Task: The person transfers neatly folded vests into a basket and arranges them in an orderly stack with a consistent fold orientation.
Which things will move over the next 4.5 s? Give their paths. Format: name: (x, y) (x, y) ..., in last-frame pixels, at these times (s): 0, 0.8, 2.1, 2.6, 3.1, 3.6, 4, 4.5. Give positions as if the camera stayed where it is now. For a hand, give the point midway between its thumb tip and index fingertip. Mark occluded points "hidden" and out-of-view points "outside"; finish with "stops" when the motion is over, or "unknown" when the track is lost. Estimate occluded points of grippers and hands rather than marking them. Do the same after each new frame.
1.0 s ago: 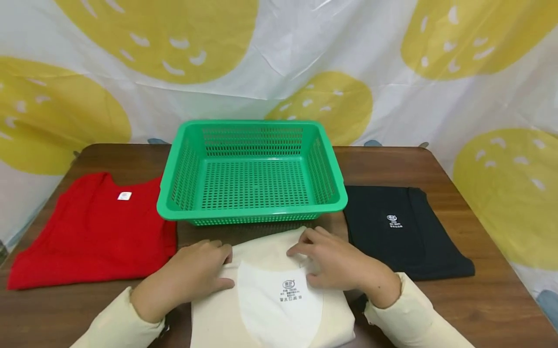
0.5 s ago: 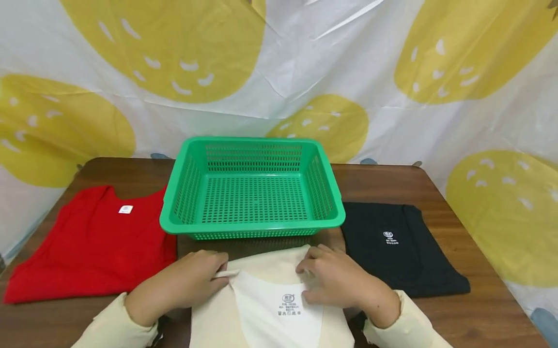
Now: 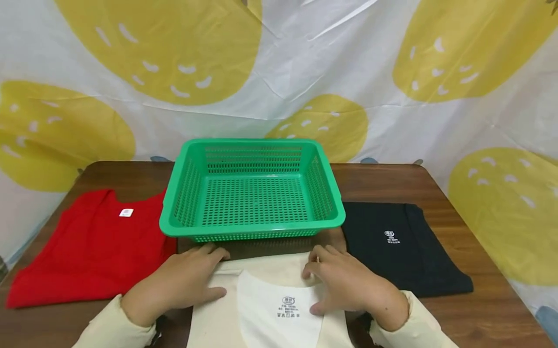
cream folded vest: (269, 313) (269, 312) (270, 313) (272, 314) (271, 316) (271, 314) (271, 314) (269, 300)
left hand: (226, 270) (221, 279) (227, 283) (235, 281) (224, 292) (213, 297) (218, 301) (226, 277)
right hand: (302, 286) (296, 270) (304, 278) (305, 277) (309, 293) (313, 301) (311, 300) (310, 280)

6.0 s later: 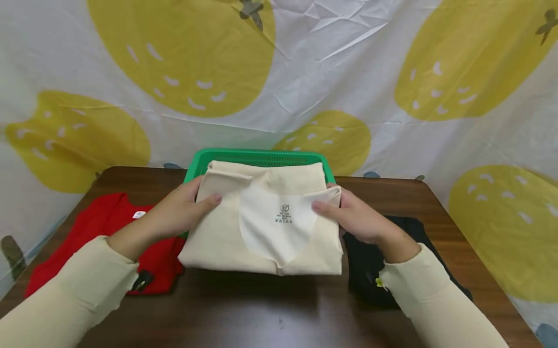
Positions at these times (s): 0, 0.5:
cream folded vest: (264, 220) (263, 198)
left hand: (222, 190) (225, 178)
right hand: (305, 197) (299, 183)

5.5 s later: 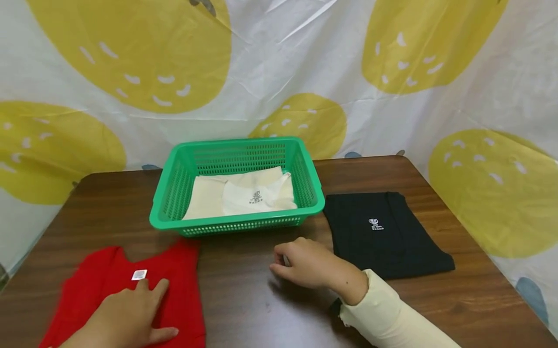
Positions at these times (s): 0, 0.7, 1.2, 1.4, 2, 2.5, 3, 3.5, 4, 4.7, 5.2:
red folded vest: (133, 309) (197, 310) (235, 306) (245, 303) (266, 299) (265, 298) (265, 290) (264, 289) (262, 292) (261, 298) (262, 289)
left hand: (174, 304) (232, 310) (253, 308) (263, 303) (283, 301) (238, 266) (220, 259) (223, 264) (225, 268) (234, 269) (232, 269)
right hand: (272, 262) (277, 259) (285, 254) (289, 253) (293, 254) (297, 249) (297, 249) (291, 254) (286, 265) (291, 276) (293, 269)

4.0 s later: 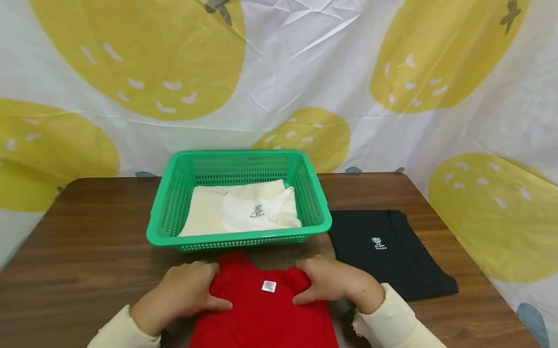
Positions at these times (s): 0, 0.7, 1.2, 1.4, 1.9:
red folded vest: (264, 312) (264, 319) (267, 311) (265, 306) (263, 276)
left hand: (224, 286) (234, 287) (235, 289) (231, 282) (226, 252)
right hand: (289, 283) (295, 296) (300, 289) (301, 279) (304, 252)

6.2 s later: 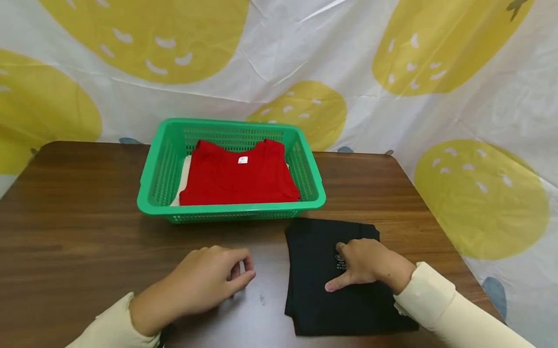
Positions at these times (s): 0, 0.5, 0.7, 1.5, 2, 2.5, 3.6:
black folded vest: (342, 276) (302, 290) (287, 294) (251, 294) (257, 291) stops
left hand: (250, 269) (243, 262) (238, 256) (217, 254) (218, 253) (219, 254) (216, 264)
right hand: (325, 261) (293, 281) (279, 287) (246, 291) (270, 265) (278, 249) (282, 259)

